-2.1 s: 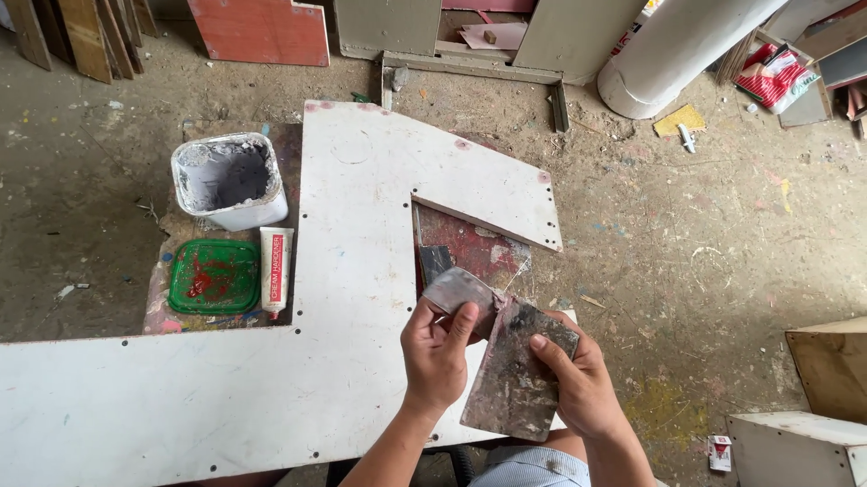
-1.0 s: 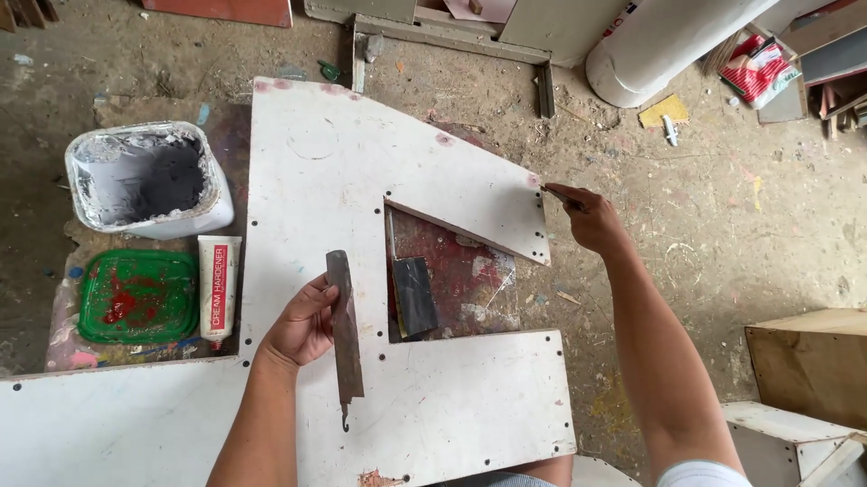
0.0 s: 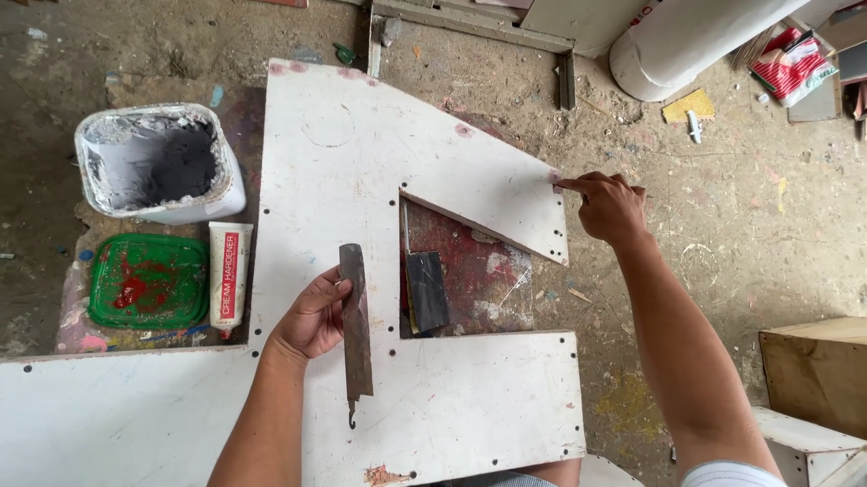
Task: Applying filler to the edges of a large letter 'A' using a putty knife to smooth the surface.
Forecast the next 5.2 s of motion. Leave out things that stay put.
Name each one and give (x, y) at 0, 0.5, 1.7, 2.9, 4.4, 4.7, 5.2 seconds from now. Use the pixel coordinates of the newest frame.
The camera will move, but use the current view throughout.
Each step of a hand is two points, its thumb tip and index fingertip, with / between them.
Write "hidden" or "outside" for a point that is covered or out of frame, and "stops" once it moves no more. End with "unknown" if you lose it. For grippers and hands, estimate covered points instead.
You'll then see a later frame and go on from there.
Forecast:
wide rectangular metal putty scraper: (596, 187) (605, 195) (599, 217) (594, 235) (601, 253) (594, 257) (593, 277)
right hand: (591, 198)/(559, 184) (601, 209)/(568, 199) (593, 227)/(568, 210) (590, 245)/(567, 231) (594, 262)/(568, 250) (581, 265)/(561, 252) (577, 288)/(554, 274)

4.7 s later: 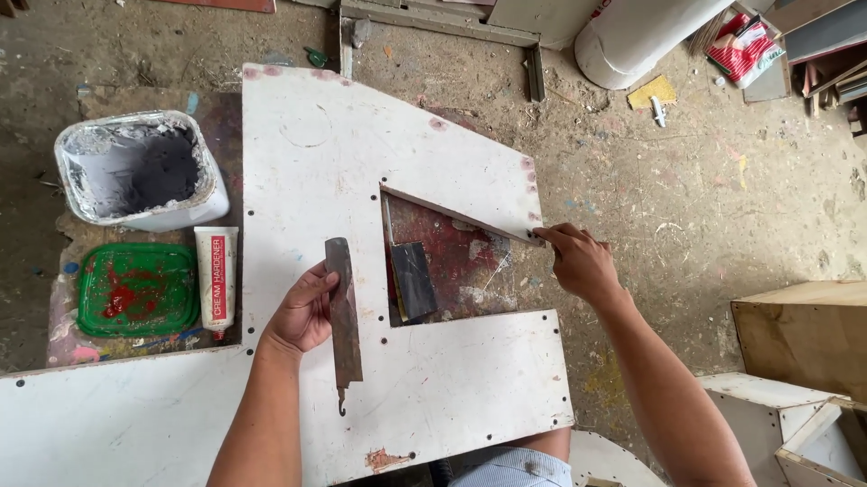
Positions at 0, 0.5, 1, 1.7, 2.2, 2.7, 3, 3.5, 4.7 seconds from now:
long narrow metal blade with hooked end: (344, 318) (343, 316) (344, 318) (476, 346) (526, 431) (435, 331) (444, 333) (460, 345) (338, 338)
wide rectangular metal putty scraper: (566, 238) (567, 257) (551, 247) (522, 348) (582, 383) (594, 356) (518, 393) (507, 396) (559, 244)
left hand: (334, 279)/(343, 264) (334, 277)/(344, 261) (334, 281)/(343, 264) (452, 312)/(445, 326) (499, 376)/(506, 380) (401, 320)/(400, 315) (416, 329)/(414, 319) (463, 359)/(464, 340) (323, 300)/(334, 283)
right hand: (555, 246)/(536, 236) (553, 269)/(531, 257) (537, 258)/(521, 244) (550, 334)/(524, 296) (598, 300)/(556, 338) (612, 333)/(591, 308) (531, 367)/(535, 345) (517, 360)/(524, 341) (547, 250)/(528, 236)

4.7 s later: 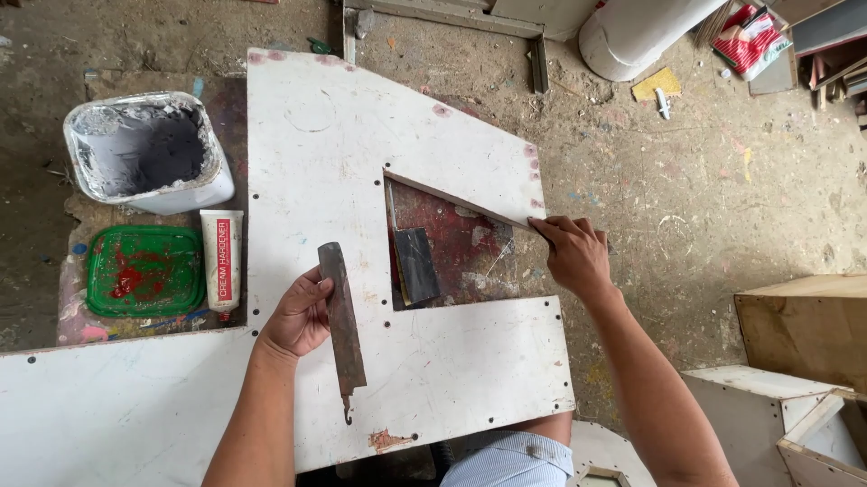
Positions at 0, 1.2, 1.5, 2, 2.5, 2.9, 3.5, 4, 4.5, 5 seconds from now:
wide rectangular metal putty scraper: (562, 233) (564, 250) (537, 222) (578, 221) (507, 190) (402, 157) (434, 190) (410, 131) (406, 129) (446, 88)
right hand: (551, 238)/(532, 225) (552, 235)/(548, 228) (534, 232)/(531, 226) (577, 232)/(562, 217) (504, 196)/(486, 181) (407, 162)/(396, 157) (428, 171)/(417, 164) (435, 121)/(433, 106) (431, 114)/(430, 108) (474, 84)/(473, 72)

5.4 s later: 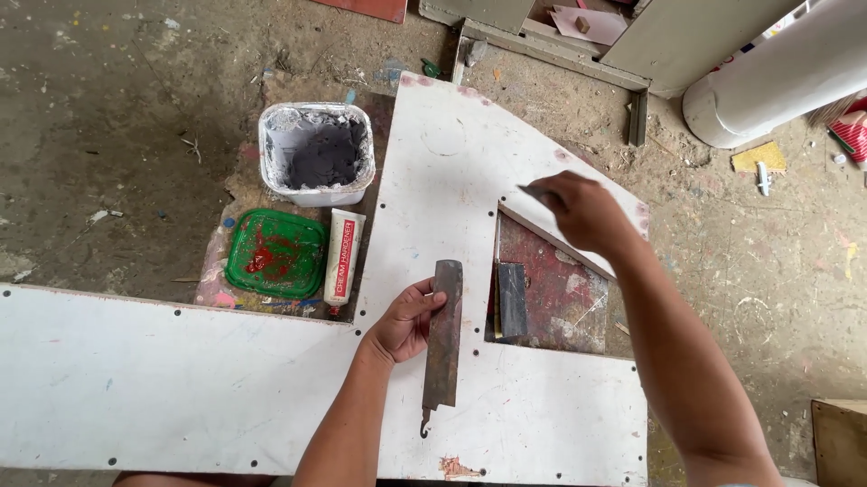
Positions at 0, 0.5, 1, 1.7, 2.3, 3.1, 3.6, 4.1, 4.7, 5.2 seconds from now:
long narrow metal blade with hooked end: (443, 340) (443, 338) (442, 339) (442, 339) (442, 337) (441, 337) (441, 336) (442, 335) (495, 320) (477, 322)
wide rectangular metal putty scraper: (545, 198) (513, 194) (525, 218) (528, 205) (556, 212) (532, 205) (531, 197) (586, 202) (561, 312) (620, 378)
left hand: (444, 296)/(448, 288) (445, 295)/(448, 290) (446, 295)/(446, 292) (446, 295)/(446, 294) (443, 293)/(447, 287) (442, 295)/(447, 289) (443, 295)/(445, 289) (443, 293)/(446, 289) (466, 291)/(459, 306) (436, 309)/(433, 304)
right hand: (545, 197)/(529, 188) (518, 195)/(510, 190) (508, 222)/(493, 209) (514, 207)/(493, 197) (556, 193)/(545, 176) (549, 196)/(547, 175) (547, 187)/(539, 170) (615, 184)/(606, 162) (584, 311)/(568, 273) (655, 345)/(618, 366)

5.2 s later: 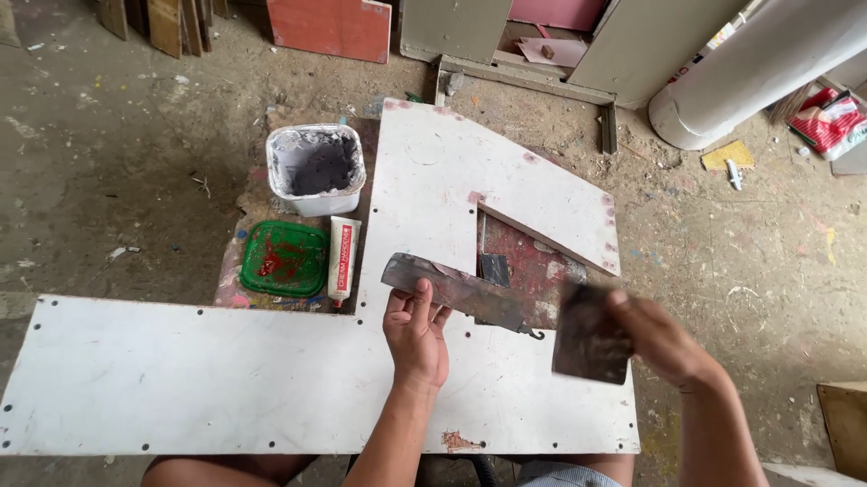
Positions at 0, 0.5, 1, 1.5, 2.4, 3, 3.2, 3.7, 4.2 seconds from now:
long narrow metal blade with hooked end: (461, 292) (456, 291) (472, 312) (253, 345) stops
wide rectangular metal putty scraper: (592, 333) (508, 349) (517, 334) (498, 212) (499, 210) (483, 205) (480, 206) (496, 219) (489, 206)
left hand: (424, 283)/(422, 281) (439, 289)/(438, 293) (473, 325)/(468, 329) (235, 308)/(240, 299) stops
right hand: (616, 297)/(591, 324) (519, 320)/(511, 308) (538, 303)/(531, 301) (510, 225)/(494, 211) (488, 213)/(468, 204) (484, 209)/(467, 202) (485, 206)/(469, 198) (486, 233)/(465, 214) (489, 211)/(471, 200)

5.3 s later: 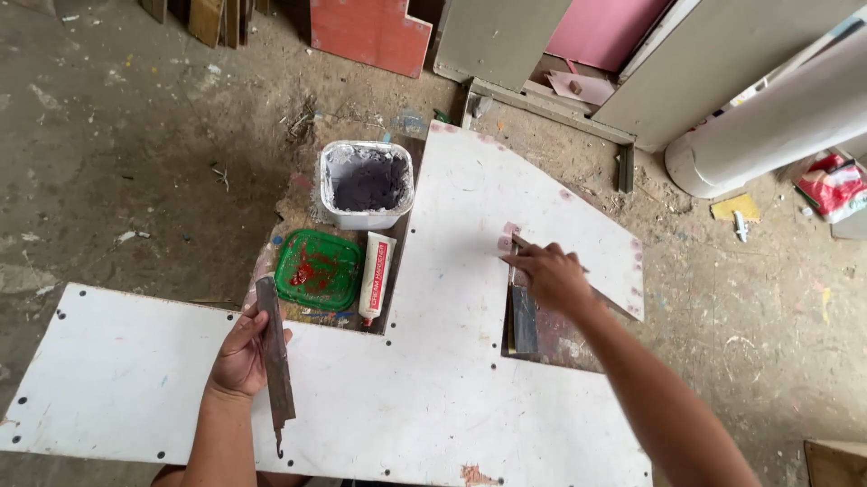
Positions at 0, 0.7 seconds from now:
wide rectangular metal putty scraper: (539, 252) (544, 228)
right hand: (525, 267)/(506, 257) (550, 217)/(545, 213)

